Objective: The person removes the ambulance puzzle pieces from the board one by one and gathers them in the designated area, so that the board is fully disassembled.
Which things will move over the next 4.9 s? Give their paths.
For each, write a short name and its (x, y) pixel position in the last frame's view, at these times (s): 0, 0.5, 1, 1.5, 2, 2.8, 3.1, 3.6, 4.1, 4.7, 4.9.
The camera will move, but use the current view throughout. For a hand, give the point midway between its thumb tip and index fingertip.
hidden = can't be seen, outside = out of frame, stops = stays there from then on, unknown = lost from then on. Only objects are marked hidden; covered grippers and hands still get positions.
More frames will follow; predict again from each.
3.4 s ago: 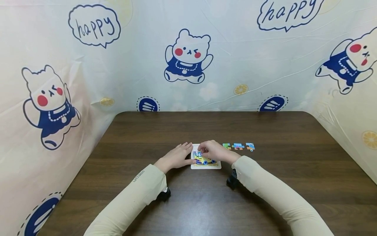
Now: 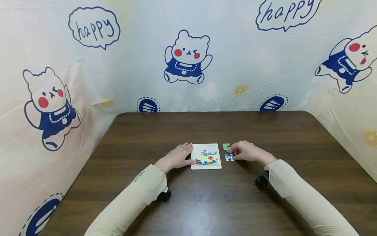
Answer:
right hand: (227, 157) (226, 154) (217, 147) (208, 148) (201, 154) (197, 157) (197, 157) (198, 156) (198, 153) (199, 151) (200, 151)

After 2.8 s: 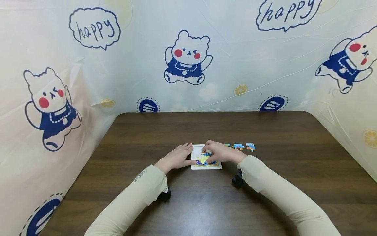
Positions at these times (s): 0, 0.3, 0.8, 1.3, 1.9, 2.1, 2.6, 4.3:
yellow puzzle piece with ambulance window and siren: (206, 156) (205, 156) (206, 156) (205, 155) (206, 153) (206, 153) (213, 152) (241, 157)
right hand: (198, 157) (197, 157) (198, 156) (199, 154) (199, 151) (200, 151) (208, 150) (237, 153)

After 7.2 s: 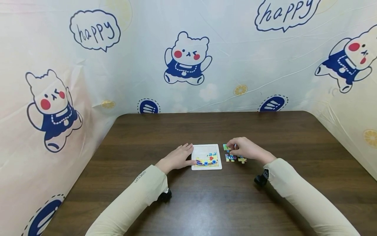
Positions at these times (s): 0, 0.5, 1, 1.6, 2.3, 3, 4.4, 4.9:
right hand: (224, 151) (215, 151) (209, 155) (208, 158) (207, 157) stops

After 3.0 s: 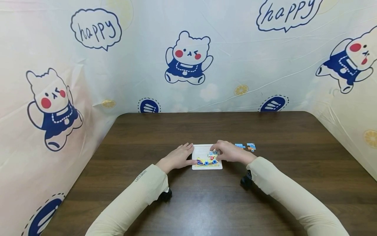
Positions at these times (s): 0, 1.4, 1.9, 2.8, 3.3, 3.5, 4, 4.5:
puzzle piece with red cross: (213, 155) (213, 155) (214, 155) (230, 146) (240, 145) (245, 147) (252, 153) (254, 156)
right hand: (207, 156) (209, 156) (210, 154) (224, 146) (235, 147) (240, 148) (247, 154) (250, 158)

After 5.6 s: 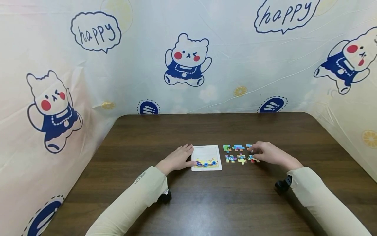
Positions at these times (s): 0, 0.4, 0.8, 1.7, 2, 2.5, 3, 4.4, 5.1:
right hand: (246, 154) (240, 153) (233, 152) (214, 152) (208, 153) (200, 158) (194, 164) (194, 161) (195, 160)

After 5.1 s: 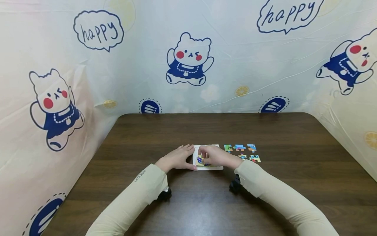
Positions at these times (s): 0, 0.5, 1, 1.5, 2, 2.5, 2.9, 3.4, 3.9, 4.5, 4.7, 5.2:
yellow puzzle piece with blue bumper: (201, 161) (204, 158) (212, 155) (220, 156) (226, 158) (231, 164) (234, 170) stops
right hand: (196, 159) (199, 156) (206, 153) (214, 153) (221, 156) (227, 162) (229, 167) (229, 168) (229, 169) (226, 162) (224, 161) (215, 161)

